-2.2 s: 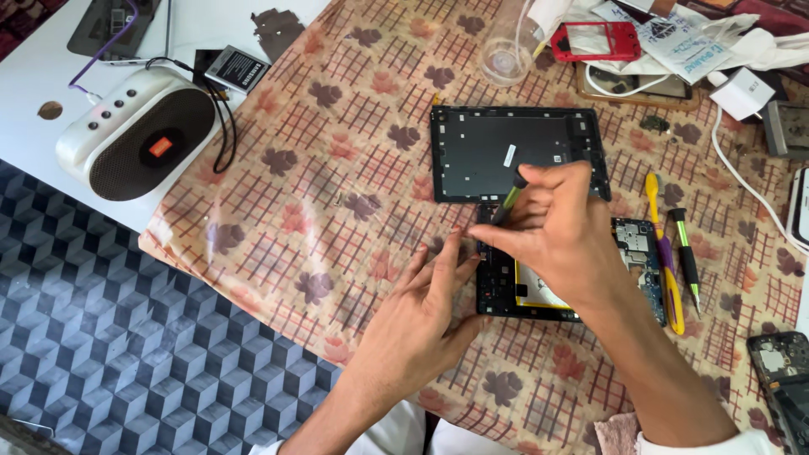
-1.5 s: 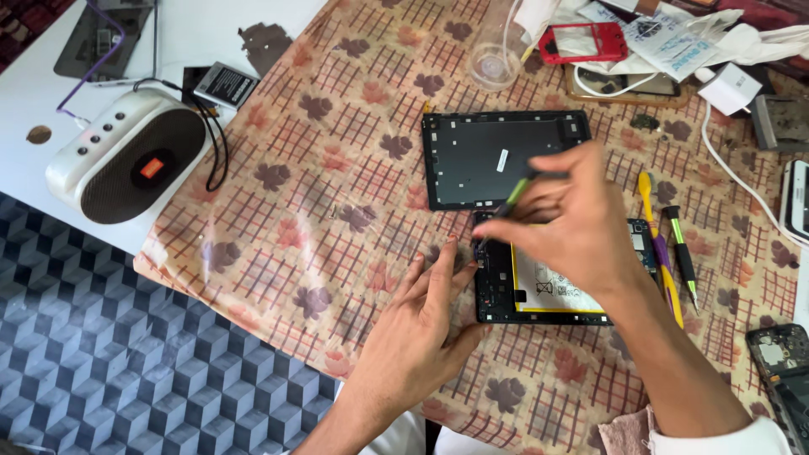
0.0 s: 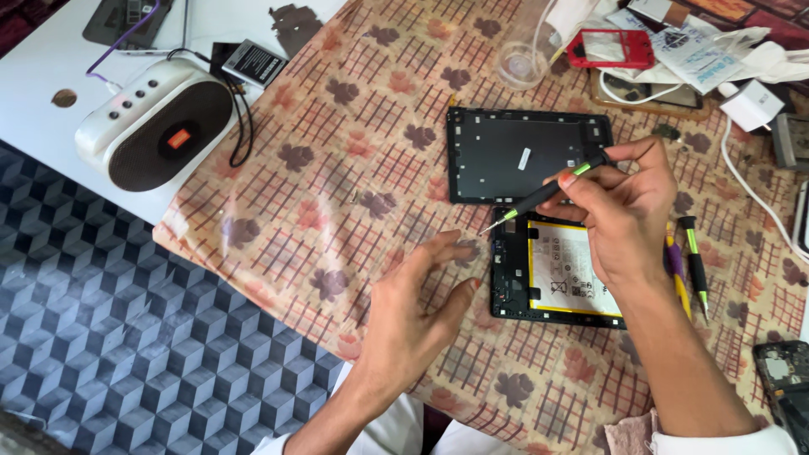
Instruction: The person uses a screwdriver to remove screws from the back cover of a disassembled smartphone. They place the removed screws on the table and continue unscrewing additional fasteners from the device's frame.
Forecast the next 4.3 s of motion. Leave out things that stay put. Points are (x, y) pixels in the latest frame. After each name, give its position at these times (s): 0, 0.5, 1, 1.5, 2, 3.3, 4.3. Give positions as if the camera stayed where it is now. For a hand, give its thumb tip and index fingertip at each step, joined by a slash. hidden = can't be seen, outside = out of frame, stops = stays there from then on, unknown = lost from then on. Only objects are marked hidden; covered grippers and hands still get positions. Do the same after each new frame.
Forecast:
black and green precision screwdriver: (546, 192) (520, 213) (522, 209) (537, 197) (535, 222) (485, 278) (541, 236)
left hand: (470, 287)/(455, 236) (464, 277)/(462, 245) (447, 269)/(450, 258) (427, 241)/(433, 226) (421, 239)/(425, 226) (411, 230)/(415, 213) (495, 317)/(485, 283)
right hand: (572, 174)/(614, 151) (544, 195)/(577, 163) (549, 188)/(565, 161) (532, 212)/(614, 143) (524, 234)/(617, 191) (475, 291)/(545, 313) (533, 251)/(555, 222)

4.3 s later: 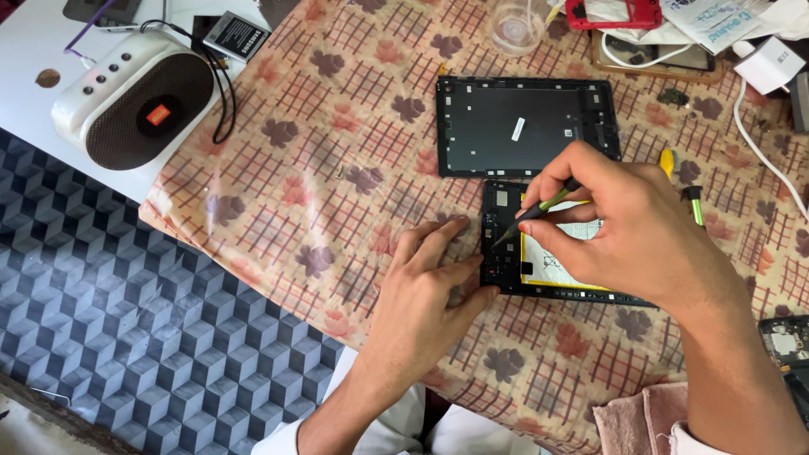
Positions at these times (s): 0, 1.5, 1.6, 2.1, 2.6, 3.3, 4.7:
black and green precision screwdriver: (536, 211) (544, 218) (544, 219) (545, 219) (546, 220) (523, 241) (553, 211)
left hand: (489, 295)/(480, 261) (482, 275)/(471, 232) (480, 276)/(475, 237) (464, 269)/(474, 252) (460, 263)/(467, 255) (461, 262)/(466, 246) (485, 272)/(472, 238)
right hand: (527, 226)/(550, 195) (538, 231)/(570, 202) (541, 234)/(573, 205) (543, 232)/(578, 206) (541, 235)/(581, 208) (514, 259)/(546, 225) (549, 227)/(583, 195)

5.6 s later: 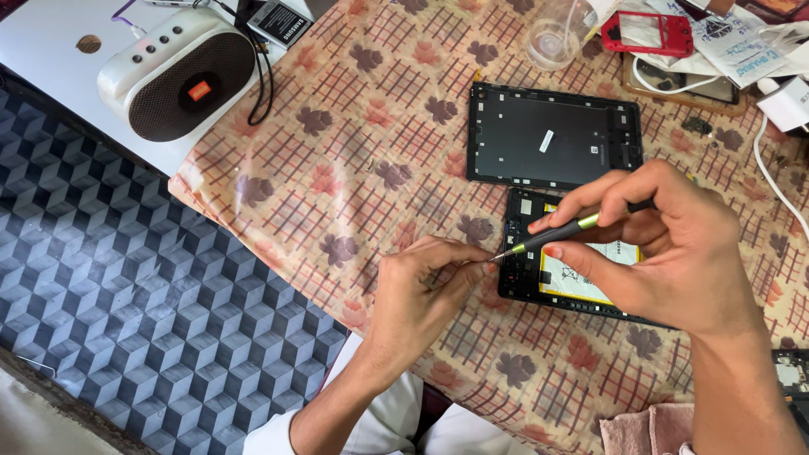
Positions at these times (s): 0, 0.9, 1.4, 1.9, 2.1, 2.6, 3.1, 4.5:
black and green precision screwdriver: (569, 229) (573, 218) (560, 220) (558, 221) (558, 221) (559, 222) (563, 220) (568, 200)
left hand: (485, 270)/(486, 256) (482, 273)/(474, 220) (473, 269)/(473, 223) (473, 269)/(473, 227) (473, 268)/(473, 228) (473, 268)/(473, 228) (500, 292)/(499, 232) (505, 298)/(487, 219)
right hand: (564, 244)/(604, 218) (564, 233)/(602, 211) (555, 237)/(584, 214) (553, 238)/(582, 215) (553, 237)/(582, 214) (554, 238)/(582, 213) (553, 235)/(578, 201) (558, 208)/(579, 157)

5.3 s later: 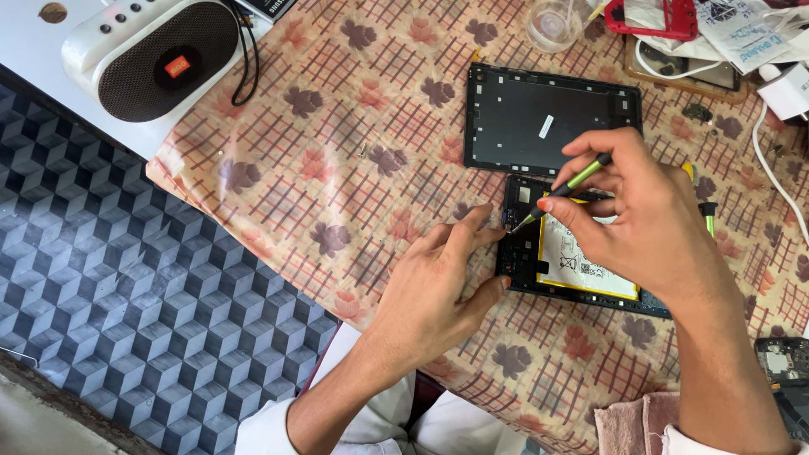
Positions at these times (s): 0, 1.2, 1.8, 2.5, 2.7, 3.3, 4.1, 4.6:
black and green precision screwdriver: (561, 192) (534, 205) (545, 190) (544, 189) (541, 190) (536, 195) (508, 213) (537, 188)
left hand: (502, 288)/(483, 207) (501, 285)/(481, 207) (486, 268)/(473, 202) (477, 262)/(462, 204) (476, 260)/(459, 202) (480, 261)/(460, 202) (475, 263)/(454, 194) (480, 263)/(460, 198)
right hand: (551, 203)/(575, 150) (528, 223)/(562, 154) (535, 205)/(593, 135) (532, 206)/(590, 133) (528, 208)/(586, 136) (523, 213)/(577, 141) (500, 240)/(529, 168) (528, 211)/(569, 144)

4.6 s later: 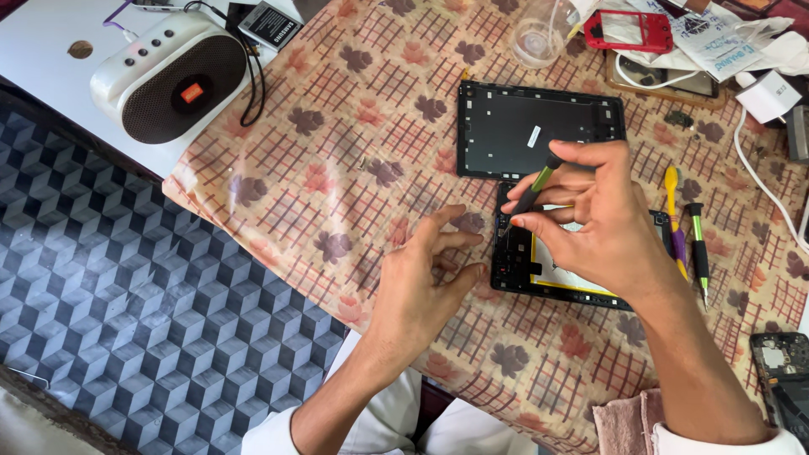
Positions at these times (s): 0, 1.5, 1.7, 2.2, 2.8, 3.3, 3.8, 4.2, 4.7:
black and green precision screwdriver: (530, 195) (527, 198) (524, 202) (534, 197) (530, 195) (531, 196) (546, 188) stops
right hand: (523, 218)/(557, 152) (523, 222)/(559, 158) (520, 222)/(557, 158) (528, 216)/(570, 154) (523, 214)/(564, 160) (525, 212)/(566, 158) (544, 203)/(585, 142) (545, 188)/(586, 129) (541, 190)/(580, 132)

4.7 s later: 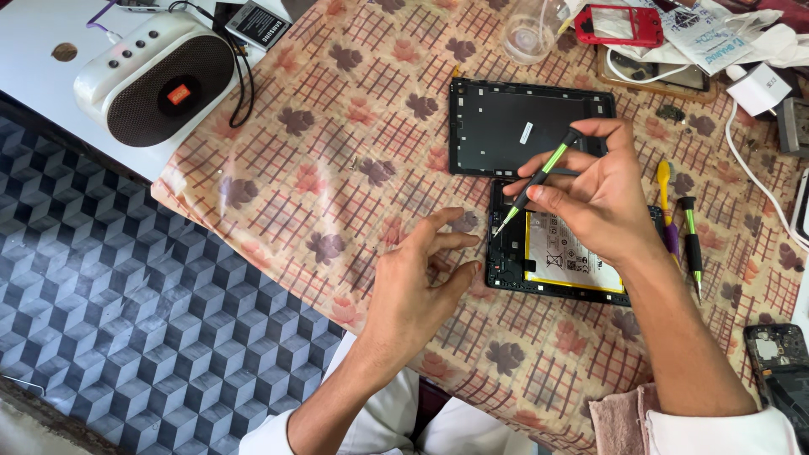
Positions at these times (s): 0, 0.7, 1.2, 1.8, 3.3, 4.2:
black and green precision screwdriver: (537, 179) (538, 180) (538, 180) (537, 181) (503, 203) (505, 198)
left hand: (471, 267)/(457, 211) (471, 267)/(457, 211) (472, 267)/(456, 210) (472, 267)/(456, 209) (466, 274)/(448, 215) (477, 295)/(452, 219)
right hand: (535, 187)/(572, 127) (536, 188)/(572, 127) (536, 188)/(572, 128) (530, 191)/(573, 133) (486, 222)/(532, 166) (487, 220)/(532, 161)

